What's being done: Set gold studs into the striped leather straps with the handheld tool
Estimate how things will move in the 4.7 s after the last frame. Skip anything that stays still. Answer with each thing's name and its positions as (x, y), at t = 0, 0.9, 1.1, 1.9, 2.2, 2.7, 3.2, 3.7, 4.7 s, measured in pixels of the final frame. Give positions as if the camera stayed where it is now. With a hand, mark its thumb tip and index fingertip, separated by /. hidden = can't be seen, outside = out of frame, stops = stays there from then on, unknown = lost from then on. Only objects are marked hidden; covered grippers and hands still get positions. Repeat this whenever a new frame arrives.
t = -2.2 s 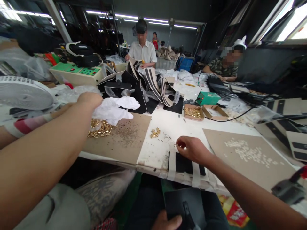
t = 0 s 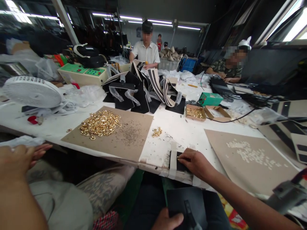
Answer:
beige panel with black stripes: (187, 208) (209, 224) outside outside (193, 214) (183, 197) (184, 191) (185, 190) (187, 179)
left hand: (149, 180)/(148, 167) outside unknown
right hand: (180, 160)/(178, 162) outside/(222, 222) outside (206, 199)/(201, 192) (190, 169)/(190, 173) (186, 156)/(187, 159) (184, 156)/(186, 157) (184, 157)/(184, 154) (246, 155)/(250, 153)

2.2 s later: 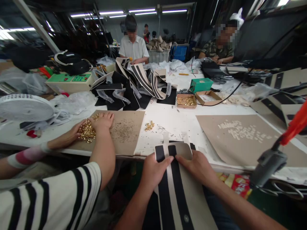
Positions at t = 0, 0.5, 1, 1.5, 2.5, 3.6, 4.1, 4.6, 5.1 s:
beige panel with black stripes: (181, 192) (174, 179) (175, 175) (175, 173) (178, 164) (179, 181) (175, 182) (177, 182) (175, 180)
left hand: (171, 157)/(169, 157) (168, 145)/(168, 146) (168, 143)/(169, 144) (166, 143)/(162, 131) (172, 146)/(170, 141) (172, 152)/(171, 144) (172, 153)/(171, 144) (172, 152)/(171, 144) (171, 150)/(172, 144)
right hand: (177, 155)/(179, 159) (176, 144)/(178, 146) (175, 144)/(177, 145) (175, 145)/(176, 143) (235, 133)/(238, 131) (182, 144)/(182, 148) (173, 145)/(173, 148) (174, 146)/(175, 150) (218, 163)/(216, 155)

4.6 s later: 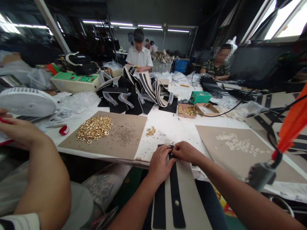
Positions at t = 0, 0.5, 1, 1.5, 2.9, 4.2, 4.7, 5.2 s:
beige panel with black stripes: (178, 190) (176, 188) (178, 189) (178, 189) (176, 183) (178, 189) (177, 182) (178, 171)
grey electric screwdriver: (260, 177) (260, 177) (259, 177) (192, 128) hidden (213, 150) stops
right hand: (176, 152)/(177, 157) (219, 172)/(217, 164) (244, 174)/(252, 185) (180, 132)/(181, 138) unknown

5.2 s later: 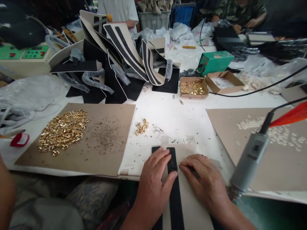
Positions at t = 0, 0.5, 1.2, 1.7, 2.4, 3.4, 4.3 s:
beige panel with black stripes: (181, 201) (180, 202) (179, 213) (179, 215) (181, 221) (179, 223) (179, 225)
grey electric screwdriver: (249, 162) (249, 162) (249, 162) (249, 162) (237, 160) (215, 155) (199, 159)
left hand: (172, 171)/(173, 157) (171, 172)/(172, 157) (173, 173)/(172, 158) (173, 174)/(172, 159) (174, 175)/(174, 162) stops
right hand: (184, 166)/(183, 168) (183, 166)/(181, 166) (174, 162)/(174, 167) (174, 161)/(174, 165) (222, 170)/(230, 163) (172, 157)/(182, 165) (164, 167)/(172, 169)

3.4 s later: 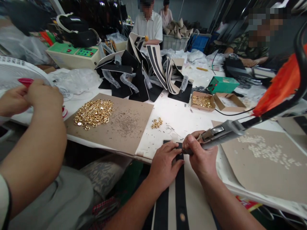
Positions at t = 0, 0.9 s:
grey electric screwdriver: (218, 135) (208, 138)
right hand: (187, 138)/(192, 146) (180, 144)/(185, 147)

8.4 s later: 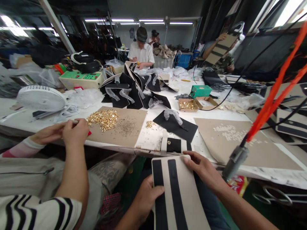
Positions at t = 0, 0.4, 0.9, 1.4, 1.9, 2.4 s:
beige panel with black stripes: (177, 195) (179, 196) (175, 179) (173, 168) (172, 166) (172, 166)
left hand: (170, 184)/(170, 174) (173, 169)/(171, 167) (168, 145)/(168, 145) (166, 140)/(167, 141) (166, 140)/(167, 140) (165, 140)/(163, 127)
right hand: (184, 159)/(181, 155) (180, 165)/(178, 165) (175, 145)/(176, 147) (174, 141)/(174, 143) stops

